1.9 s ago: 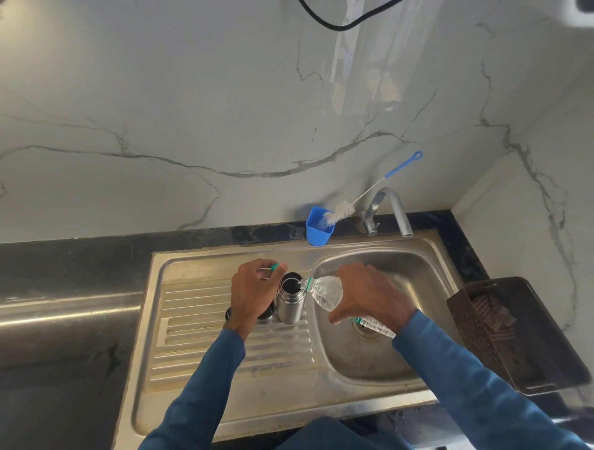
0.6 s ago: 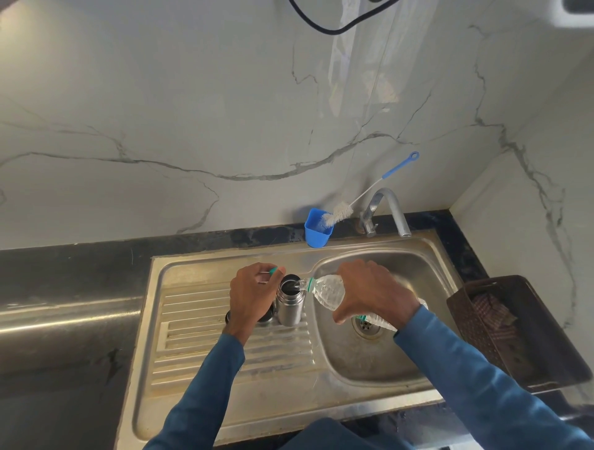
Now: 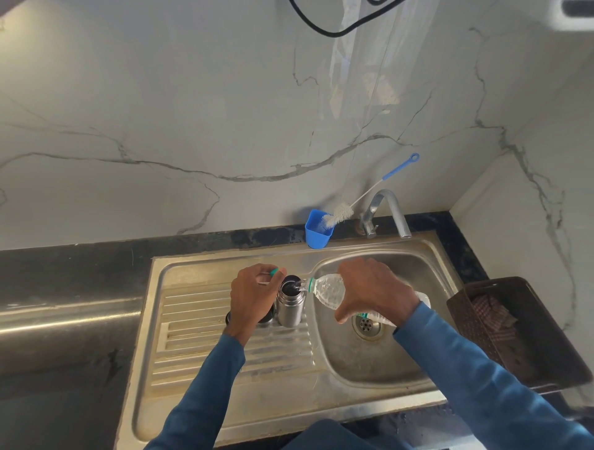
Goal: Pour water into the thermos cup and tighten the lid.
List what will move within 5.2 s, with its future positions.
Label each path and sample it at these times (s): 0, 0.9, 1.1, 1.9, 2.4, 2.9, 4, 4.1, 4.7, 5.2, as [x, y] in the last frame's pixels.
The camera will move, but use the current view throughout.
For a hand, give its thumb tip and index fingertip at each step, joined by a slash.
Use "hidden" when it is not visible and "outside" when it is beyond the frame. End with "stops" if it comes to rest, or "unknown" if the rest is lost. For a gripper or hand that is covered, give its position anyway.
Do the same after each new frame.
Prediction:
clear plastic water bottle: [362, 299] [361, 293] [361, 292] [360, 280] [356, 263] [351, 263] [437, 302] [448, 295] [483, 278] [511, 307]
green bottle cap: [274, 272] [274, 273] [274, 273] [273, 272] hidden hidden [444, 270] [456, 263] [495, 246] [520, 248]
left hand: [283, 268]/[278, 269] [284, 269]/[280, 270] [284, 269]/[280, 270] [282, 266]/[280, 269] [281, 266]/[284, 270] [280, 265]/[283, 270] [461, 280]/[442, 268] [475, 273]/[450, 263] [512, 251]/[496, 239] [536, 258]/[527, 243]
right hand: [335, 315]/[340, 277] [330, 315]/[338, 275] [330, 315]/[337, 275] [331, 309]/[336, 271] [320, 304]/[321, 261] [315, 297]/[318, 258] [409, 307]/[431, 280] [421, 301]/[445, 277] [458, 281]/[483, 261] [488, 297]/[485, 279]

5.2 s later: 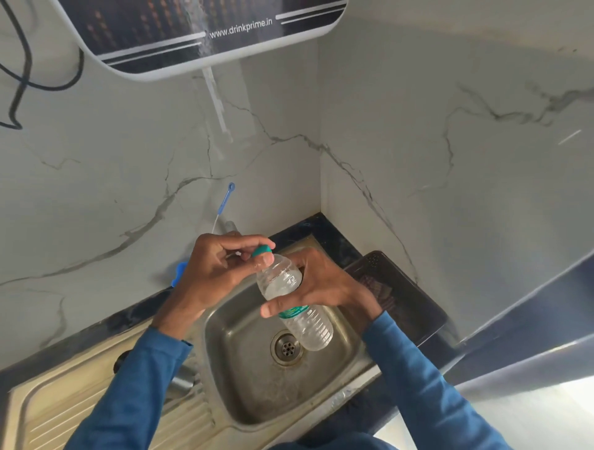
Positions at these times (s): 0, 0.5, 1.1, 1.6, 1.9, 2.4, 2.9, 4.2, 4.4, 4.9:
clear plastic water bottle: [292, 302] [269, 303] [184, 318] [103, 315] [95, 309] [100, 302] [98, 303] [93, 310] stops
green bottle cap: [263, 251] [245, 262] [164, 291] [69, 298] [69, 288] [82, 286] [75, 286] [74, 291] stops
black thermos stopper: [115, 418] [115, 418] [115, 418] [115, 418] [115, 418] [115, 418] [115, 418] [111, 413] [86, 403] [116, 339]
left hand: [275, 256]/[272, 243] [262, 265]/[261, 249] [175, 308]/[163, 276] [110, 301]/[99, 289] [100, 290]/[88, 286] [105, 291]/[95, 288] [110, 293]/[81, 288] [113, 418]/[99, 407] [95, 406]/[75, 393] [130, 365]/[96, 339]
right hand: [261, 305]/[270, 285] [258, 312]/[248, 280] [178, 334]/[183, 295] [141, 335]/[137, 293] [154, 324]/[155, 302] [167, 326]/[166, 316] [167, 328]/[167, 318] [181, 376]/[176, 378] [160, 348]/[157, 346] [107, 360]/[115, 324]

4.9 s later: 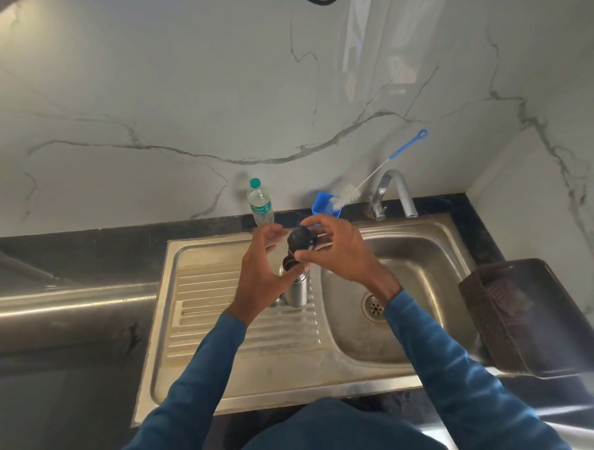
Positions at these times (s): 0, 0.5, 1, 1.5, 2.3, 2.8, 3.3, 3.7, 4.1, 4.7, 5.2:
steel thermos flask: [295, 285] [297, 285] [308, 290] [307, 290] [305, 291] [303, 292] [303, 291] [300, 294] [296, 297] [268, 312] [298, 288]
black thermos stopper: [301, 240] [298, 263] [313, 270] [314, 267] [307, 271] [307, 270] [307, 270] [305, 271] [296, 282] [264, 294] [300, 272]
steel cup lid with black lining: [267, 289] [267, 289] [267, 289] [267, 289] [267, 289] [267, 289] [267, 289] [267, 289] [267, 289] [295, 271] [321, 254]
left hand: [308, 267]/[285, 233] [306, 285]/[302, 262] [323, 289]/[315, 260] [325, 290]/[312, 256] [320, 292]/[304, 252] [317, 294]/[314, 265] [318, 295]/[308, 267] [316, 294]/[312, 266] [313, 303]/[305, 274] [279, 316]/[266, 279] [312, 296]/[307, 262]
right hand: [298, 255]/[304, 227] [304, 280]/[292, 254] [313, 283]/[315, 258] [297, 272]/[326, 260] [303, 291]/[302, 254] [297, 282]/[314, 268] [311, 283]/[295, 265] [300, 283]/[304, 263] [295, 260]/[302, 268] [268, 302]/[258, 295] [320, 241]/[323, 253]

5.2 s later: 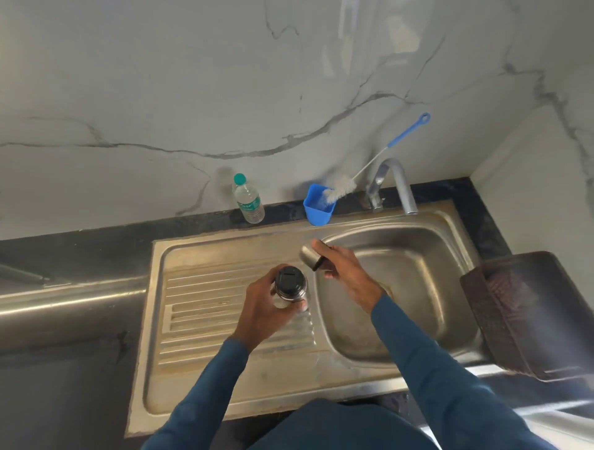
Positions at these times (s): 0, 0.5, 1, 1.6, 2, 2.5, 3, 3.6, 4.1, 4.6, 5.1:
steel thermos flask: [290, 291] [296, 293] [293, 297] [294, 298] [295, 301] [298, 301] [295, 303] [296, 302] [296, 299] [295, 300] [280, 246]
steel cup lid with black lining: [313, 257] [305, 273] [298, 279] [294, 280] [294, 280] [296, 285] [294, 284] [296, 280] [297, 278] [295, 277] [278, 223]
left hand: [304, 304]/[296, 270] [310, 301]/[305, 282] [310, 301]/[304, 273] [311, 304]/[305, 282] [310, 303]/[303, 276] [310, 302]/[303, 276] [311, 302]/[302, 276] [313, 304]/[303, 277] [313, 301]/[304, 282] [310, 304]/[299, 284] [293, 247]/[280, 233]
right hand: [311, 244]/[315, 254] [301, 297]/[294, 258] [296, 298]/[290, 268] [286, 300]/[284, 266] [287, 299]/[289, 275] [281, 261]/[320, 273] [293, 303]/[288, 276] [299, 303]/[295, 277] [285, 299]/[301, 273] [295, 312]/[302, 269] [264, 249]/[278, 224]

